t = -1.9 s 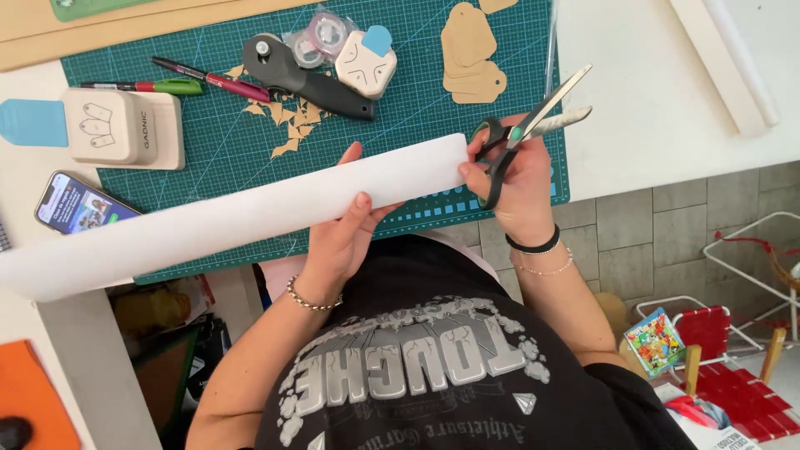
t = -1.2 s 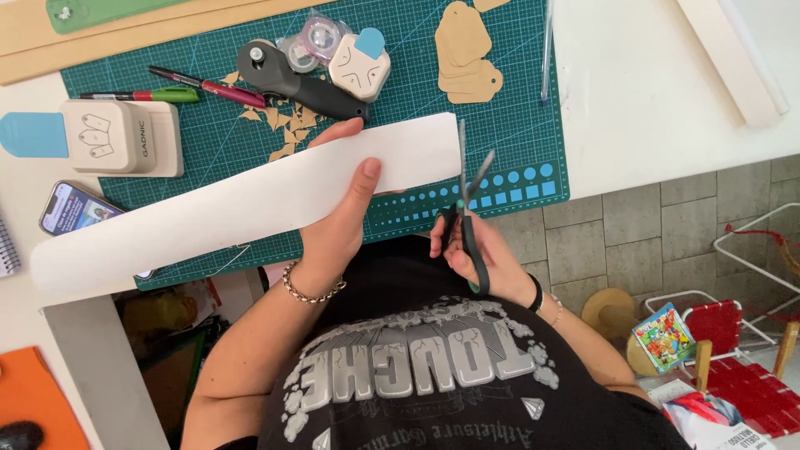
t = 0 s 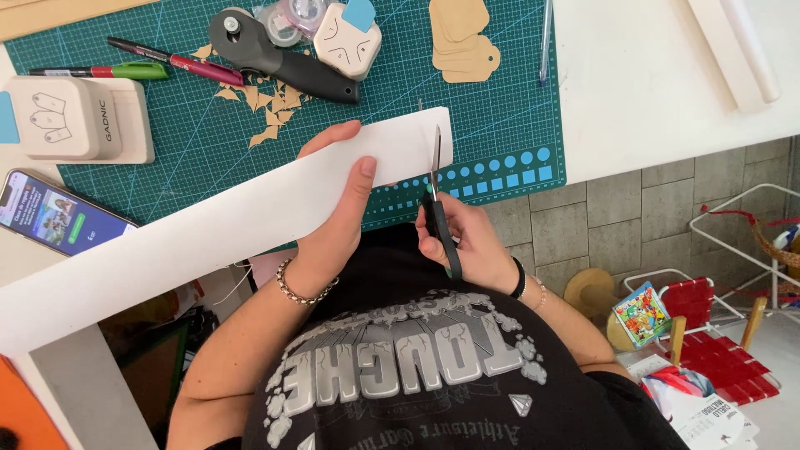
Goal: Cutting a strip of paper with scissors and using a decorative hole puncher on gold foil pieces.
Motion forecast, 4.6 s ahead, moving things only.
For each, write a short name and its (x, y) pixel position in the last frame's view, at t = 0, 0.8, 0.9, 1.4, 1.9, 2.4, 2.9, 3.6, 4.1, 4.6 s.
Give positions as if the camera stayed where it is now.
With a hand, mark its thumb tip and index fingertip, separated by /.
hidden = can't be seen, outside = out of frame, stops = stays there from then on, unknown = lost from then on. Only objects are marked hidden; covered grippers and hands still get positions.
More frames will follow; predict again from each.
black-handled scissors: (434, 194) (438, 191) (438, 191) (436, 189) (499, 146) (501, 108) (467, 161) (405, 217) (399, 197) (400, 198)
white-backed gold foil strip: (231, 225) (237, 227) (237, 228) (233, 225) (233, 220) (218, 189) (203, 251) (192, 236) (221, 255) (210, 269)
left hand: (367, 161)/(347, 127) (375, 159)/(358, 129) (374, 159)/(357, 130) (377, 155)/(360, 126) (383, 164)/(370, 132) (330, 166)/(316, 119) (311, 153)/(301, 120) (312, 139)/(298, 100) (334, 154)/(323, 119) (329, 152)/(322, 121)
right hand: (414, 240)/(418, 226) (416, 234)/(429, 236) (416, 234)/(431, 237) (417, 226)/(434, 236) (436, 189)/(447, 179) (430, 155)/(444, 146) (434, 209)/(424, 194) (397, 264)/(382, 226) (385, 248)/(386, 222) (381, 249)/(386, 224)

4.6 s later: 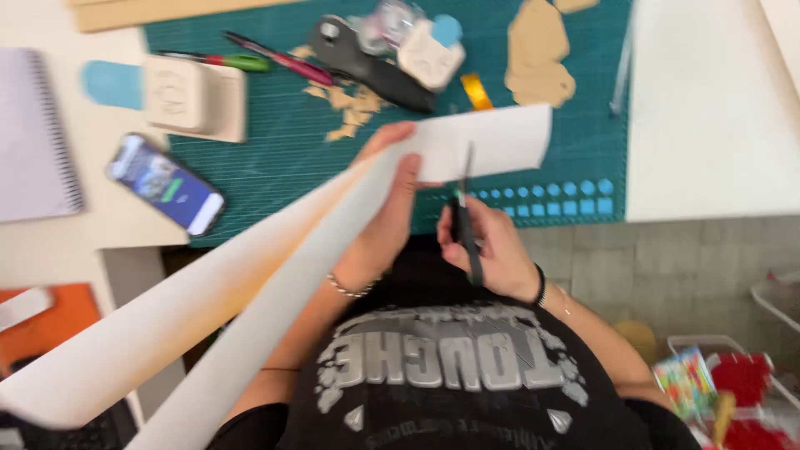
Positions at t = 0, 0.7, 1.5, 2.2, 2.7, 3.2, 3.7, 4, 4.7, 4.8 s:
black-handled scissors: (462, 206) (457, 190) (458, 196) (448, 213) (511, 155) (517, 155) (436, 225) (422, 215) (420, 206) (420, 204)
white-backed gold foil strip: (288, 244) (308, 238) (285, 251) (256, 269) (241, 245) (248, 227) (237, 249) (251, 253) stops
left hand: (408, 155)/(405, 126) (407, 142)/(407, 111) (414, 155)/(412, 131) (404, 170)/(399, 146) (405, 192)/(400, 150) (364, 173)/(351, 136) (363, 152)/(357, 110) (370, 156)/(364, 117) (376, 156)/(368, 122) (377, 156)/(367, 123)
right hand: (439, 251)/(443, 229) (435, 231)/(437, 219) (437, 230)/(452, 236) (429, 238)/(442, 248) (441, 195)/(457, 185) (458, 197)/(465, 181) (408, 270)/(414, 237) (395, 257)/(405, 231) (393, 249)/(406, 232) (393, 247)/(406, 234)

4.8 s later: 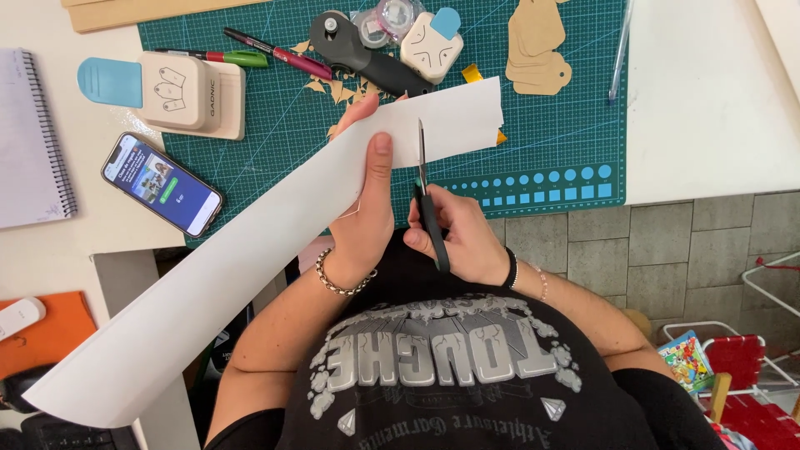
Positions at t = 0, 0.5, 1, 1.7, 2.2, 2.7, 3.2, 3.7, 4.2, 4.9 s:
black-handled scissors: (424, 190) (425, 186) (429, 189) (534, 123) (556, 139) (555, 138) (577, 110) (561, 111) (558, 107) (564, 96)
white-backed gold foil strip: (262, 235) (265, 232) (248, 254) (340, 145) (337, 127) (334, 136) (332, 115) (325, 124) (320, 137) (328, 132)
left hand: (383, 136)/(372, 104) (383, 134)/(376, 99) (395, 144)/(388, 109) (413, 175)/(409, 168) (399, 169)/(404, 172) (421, 182)/(422, 180) (400, 172)/(370, 143) (412, 170)/(412, 164) (404, 172)/(404, 168) (417, 201)/(396, 162)
right hand: (399, 232)/(411, 221) (399, 223)/(419, 227) (408, 221)/(425, 234) (452, 151)/(459, 161) (463, 152)/(476, 158) (464, 151)/(476, 158) (483, 136)/(483, 154) (471, 141)/(471, 155) (469, 142)/(471, 155) (477, 135)/(481, 152)

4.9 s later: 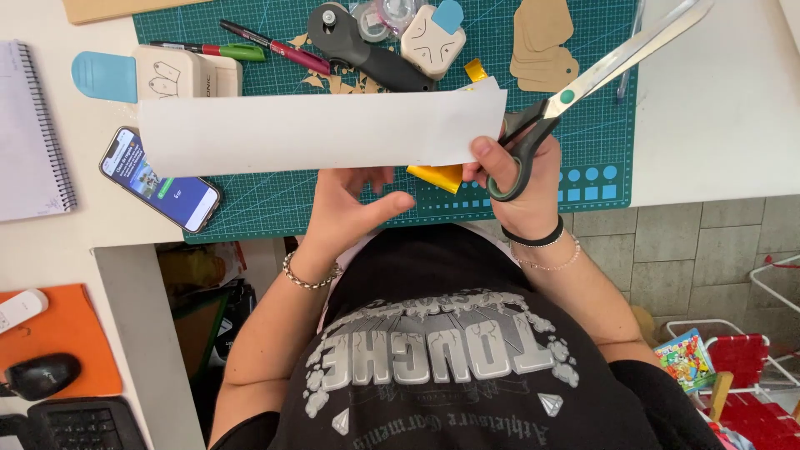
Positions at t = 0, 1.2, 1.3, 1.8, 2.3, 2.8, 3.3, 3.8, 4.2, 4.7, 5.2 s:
black-handled scissors: (566, 98) (572, 105) (555, 112) (428, 210) (432, 194) (434, 181) (436, 176) (440, 170) (535, 111) (531, 113) (431, 199)
white-backed gold foil strip: (322, 131) (324, 151) (323, 150) (333, 132) (328, 144) (333, 145) (318, 149) (291, 160) (332, 169) (342, 140) (334, 116)
left hand: (413, 203)/(392, 162) (389, 158)/(355, 118) (385, 155)/(347, 114) (375, 141)/(322, 104) (387, 144)/(343, 111) (394, 145)/(350, 110) (395, 145)/(353, 112) (396, 146)/(354, 113) (405, 167)/(383, 136) (357, 141)/(329, 111) (344, 113)/(308, 74)
right hand: (475, 137)/(479, 153) (478, 145)/(486, 151) (488, 165)/(475, 151) (417, 287)/(402, 222) (407, 252)/(412, 215) (407, 233)/(420, 219) (411, 220)/(433, 224) (413, 212)/(429, 220) (442, 160)/(456, 163) (450, 165)/(457, 145) (407, 267)/(406, 215)

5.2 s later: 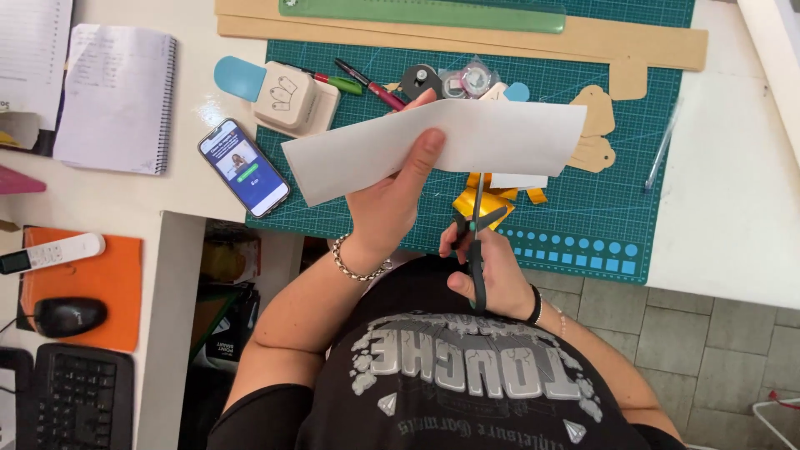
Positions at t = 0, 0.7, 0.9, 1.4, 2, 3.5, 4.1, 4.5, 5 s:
black-handled scissors: (475, 231) (475, 210) (475, 210) (474, 205) (476, 204) (512, 213) (479, 213) stops
white-backed gold foil strip: (431, 140) (432, 152) (435, 153) (432, 154) (394, 171) (455, 131) (479, 145) (482, 150) (483, 152)
gold foil square: hidden hidden hidden hidden (528, 138) (466, 197) stops
left hand: (440, 139)/(423, 106) (441, 150)/(430, 118) (442, 150)/(432, 117) (443, 151)/(431, 115) (443, 155)/(431, 121) (414, 146)/(402, 124) (444, 160)/(431, 140) stops
right hand: (444, 283)/(448, 242) (439, 255)/(445, 227) (437, 254)/(445, 228) (436, 241)/(449, 234) (438, 232)/(454, 243) (475, 256)/(477, 233) (447, 260)/(453, 231) stops

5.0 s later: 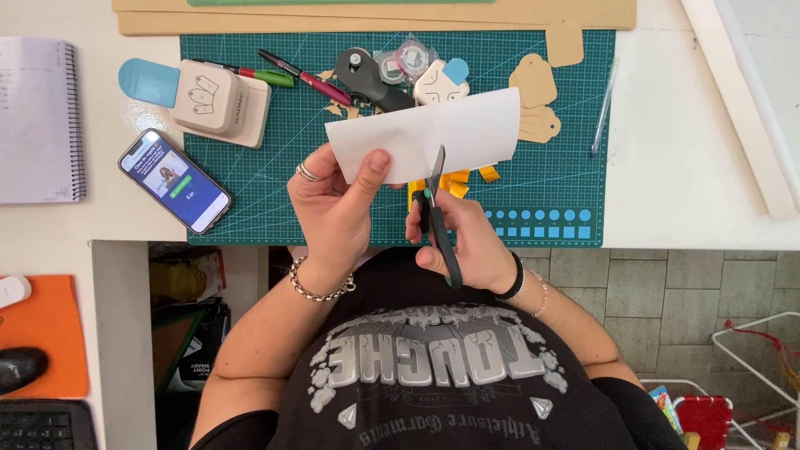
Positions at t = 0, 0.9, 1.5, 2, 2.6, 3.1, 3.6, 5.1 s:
black-handled scissors: (431, 206) (430, 196) (434, 191) (508, 165) (559, 164) (495, 148) stops
white-backed gold foil strip: (424, 138) (420, 138) (381, 151) (352, 159) (359, 188) (337, 196) (342, 193) (391, 191)
gold foil square: hidden hidden (476, 114) (456, 131) (456, 131) (438, 141) (446, 138) (394, 171)
left hand: (386, 155)/(370, 135) (385, 157)/(366, 134) (390, 161)/(370, 136) (359, 164)/(344, 152) (357, 199)/(351, 191) (333, 203)/(336, 203) (366, 225)/(340, 192) (402, 212)/(393, 143)
right hand: (409, 256)/(412, 222) (407, 243)/(421, 230) (406, 230)/(426, 237) (475, 196)/(494, 190) (585, 209)/(609, 182) (447, 177)/(438, 116) (460, 164)/(452, 110) (415, 175)/(427, 135)

